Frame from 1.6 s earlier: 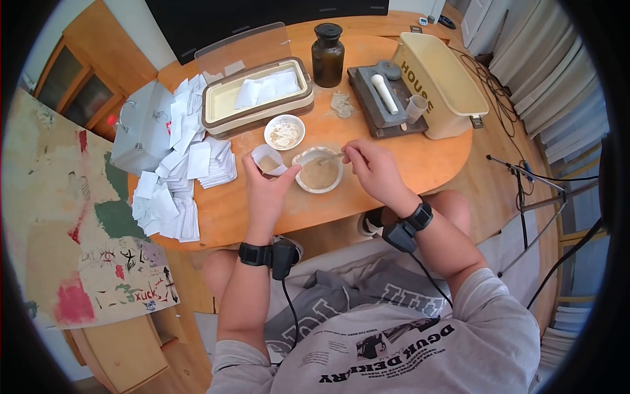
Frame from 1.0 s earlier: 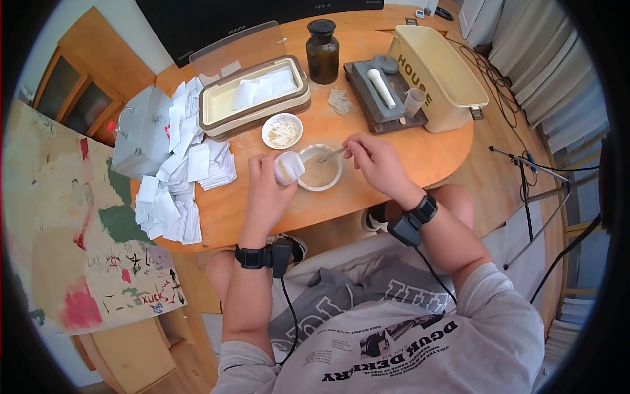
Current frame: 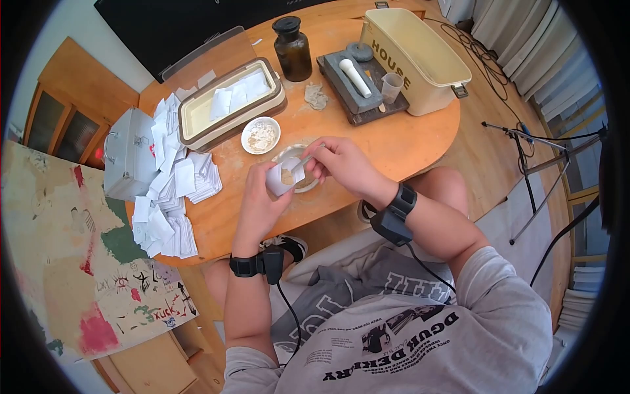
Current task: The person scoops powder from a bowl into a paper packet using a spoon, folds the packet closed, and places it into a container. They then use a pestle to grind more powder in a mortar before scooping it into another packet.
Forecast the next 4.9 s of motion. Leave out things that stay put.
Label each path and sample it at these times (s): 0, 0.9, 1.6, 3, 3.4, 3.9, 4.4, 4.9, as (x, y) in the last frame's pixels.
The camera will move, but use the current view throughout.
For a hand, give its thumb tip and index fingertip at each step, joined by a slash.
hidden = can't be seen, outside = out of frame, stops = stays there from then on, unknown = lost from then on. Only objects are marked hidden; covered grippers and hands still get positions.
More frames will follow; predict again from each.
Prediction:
small metal spoon: (300, 163) (301, 149) (283, 165) (303, 151) (319, 160) stops
white paper packet: (285, 175) (244, 167) (280, 177) (239, 172) (231, 170) (283, 171) (289, 177) (233, 132)
left hand: (291, 190)/(274, 166) (264, 174)/(234, 157) (283, 188)/(265, 161) (264, 170)/(234, 159) (254, 169)/(230, 163) (300, 180)/(277, 161) (286, 176)/(281, 159) (244, 141)/(225, 116)
right hand: (311, 150)/(303, 157) (322, 147)/(320, 146) (312, 160)/(305, 158) (321, 146)/(319, 146) (323, 143)/(326, 131) (291, 182)/(281, 156) (308, 171)/(297, 166) (317, 160)/(304, 140)

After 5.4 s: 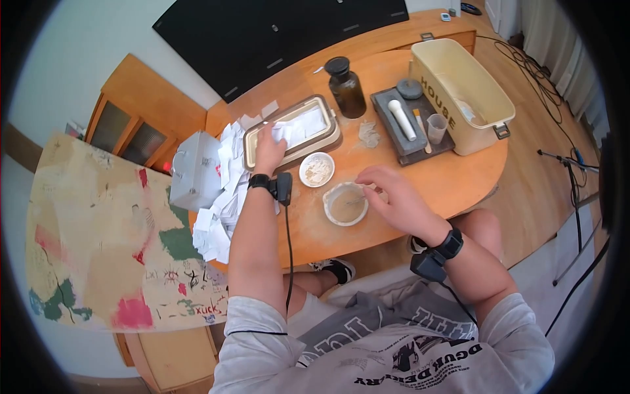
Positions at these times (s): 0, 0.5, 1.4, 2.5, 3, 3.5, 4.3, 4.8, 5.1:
small metal spoon: (356, 200) (356, 200) (356, 200) (328, 202) (321, 209) (331, 208) (346, 202) (356, 186) (340, 184)
white paper packet: (282, 134) (269, 143) stops
white paper packet: (218, 236) (216, 236) (214, 234) (285, 194) (287, 192) (288, 189) (300, 197) (310, 203) (316, 204)
left hand: (280, 138)/(271, 123) (232, 196)/(215, 190) (229, 232)/(203, 229) (304, 202)/(281, 177) unknown
right hand: (366, 193)/(361, 182) (371, 184)/(365, 177) (362, 189)/(357, 183) (343, 201)/(344, 197) (339, 207)/(333, 202) (348, 207)/(341, 202) (358, 189)/(359, 192) (373, 170)/(370, 175) (360, 173)/(358, 175)

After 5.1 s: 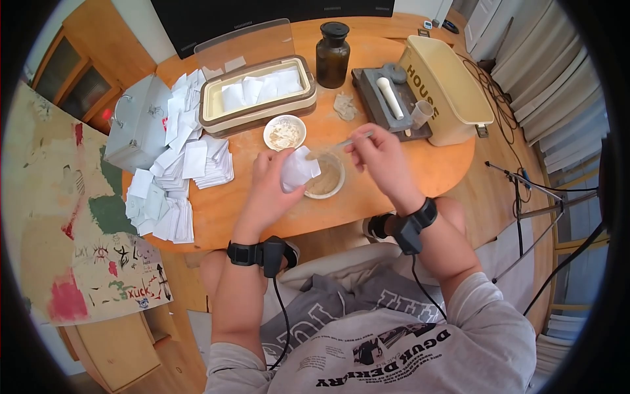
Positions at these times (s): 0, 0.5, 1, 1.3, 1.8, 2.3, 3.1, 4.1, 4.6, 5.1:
small metal spoon: (333, 148) (338, 163) (336, 169) (341, 149) (331, 158) (335, 167) (336, 153) (344, 143) (320, 173) (333, 172)
white paper packet: (298, 168) (282, 156) (293, 165) (297, 167) (281, 156) (292, 163) (284, 159) (297, 167) (273, 152) (275, 155)
left hand: (300, 187)/(290, 150) (293, 175)/(273, 144) (299, 185)/(284, 150) (299, 184)/(285, 151) (292, 173)/(271, 145) (296, 180)/(279, 149) (292, 176)/(275, 149) (298, 182)/(285, 152) (286, 167)/(261, 145) (287, 170)/(263, 146)
right hand: (351, 140)/(346, 142) (355, 156)/(353, 155) (349, 156)/(343, 163) (366, 134)/(359, 141) (354, 153)/(350, 151) (347, 155)/(340, 163) (357, 153)/(353, 150) (359, 136)/(351, 141) (337, 174)/(333, 169) (345, 177)/(340, 174)

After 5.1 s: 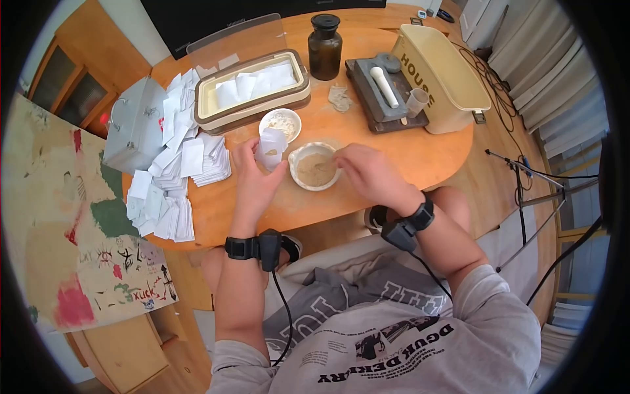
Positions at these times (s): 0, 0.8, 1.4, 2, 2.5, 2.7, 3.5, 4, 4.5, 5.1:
small metal spoon: (328, 163) (329, 149) (330, 164) (322, 145) (334, 154) (334, 156) (338, 132) (323, 160) (332, 163) (339, 141)
white paper packet: (271, 149) (273, 149) (281, 155) (298, 160) (268, 145) (271, 146) (292, 159) (264, 145) (270, 146) (290, 157)
left hand: (283, 163)/(258, 140) (284, 165)/(260, 140) (289, 170)/(269, 144) (302, 178)/(286, 147) (281, 160)/(257, 139) (285, 162)/(259, 139) (295, 176)/(279, 147) (284, 160)/(260, 137) (286, 162)/(262, 138) (293, 173)/(275, 144)
right hand: (340, 167)/(336, 164) (346, 153)/(344, 149) (344, 150)/(338, 156) (343, 146)/(338, 143) (345, 156)/(339, 154) (348, 151)/(345, 151) (361, 124)/(352, 128) (341, 156)/(335, 151) (344, 156)/(341, 157) (363, 128)/(354, 133)

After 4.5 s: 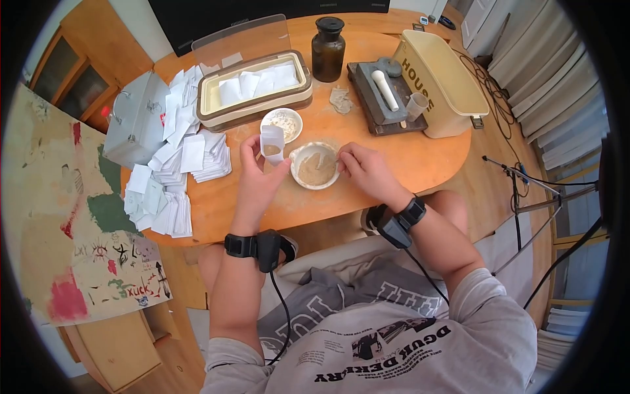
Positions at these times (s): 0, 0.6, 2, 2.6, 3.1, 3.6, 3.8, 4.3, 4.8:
small metal spoon: (333, 163) (340, 142) (318, 146) (340, 163) (337, 157) (322, 145) (332, 146) (333, 162) (322, 144)
white paper packet: (272, 144) (291, 155) (299, 159) (262, 143) (291, 157) (290, 157) (271, 150) (277, 148) (297, 158)
left hand: (288, 160)/(264, 136) (293, 171)/(277, 143) (300, 174)/(287, 146) (278, 156)/(254, 135) (295, 172)/(278, 145) (297, 170)/(279, 143) (291, 162)/(265, 140) (289, 163)/(266, 140) (301, 172)/(284, 145)
right hand: (344, 156)/(341, 157) (363, 129)/(355, 134) (349, 142)/(342, 142) (349, 156)/(346, 158) (353, 147)/(345, 152) (348, 149)/(340, 145) (355, 148)/(350, 144) (347, 151)/(340, 157) (354, 140)/(347, 139)

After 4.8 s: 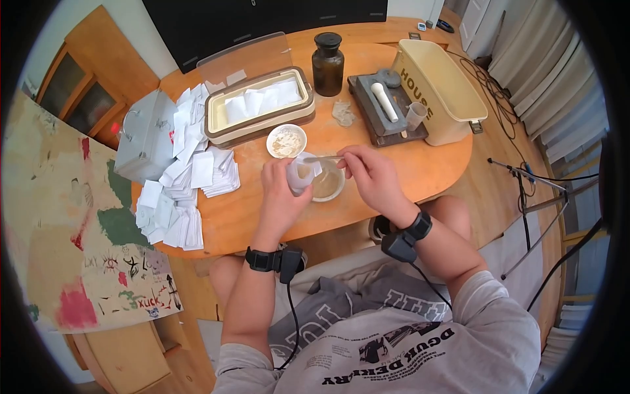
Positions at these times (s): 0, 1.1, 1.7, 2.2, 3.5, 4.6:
small metal spoon: (324, 159) hidden hidden hidden (353, 167) (340, 175)
white paper packet: (302, 172) (315, 182) (313, 190) (329, 174) (225, 105) (229, 110)
left hand: (306, 186)/(289, 160) (315, 180)/(315, 169) (302, 177)/(310, 179) (330, 189)/(308, 151) (231, 111)/(207, 94) (221, 170)/(196, 157)
right hand: (355, 153)/(348, 153) (325, 181)/(319, 165) (327, 186)/(321, 180) (338, 169)/(337, 161) (369, 157)/(364, 155) (358, 162)/(355, 159)

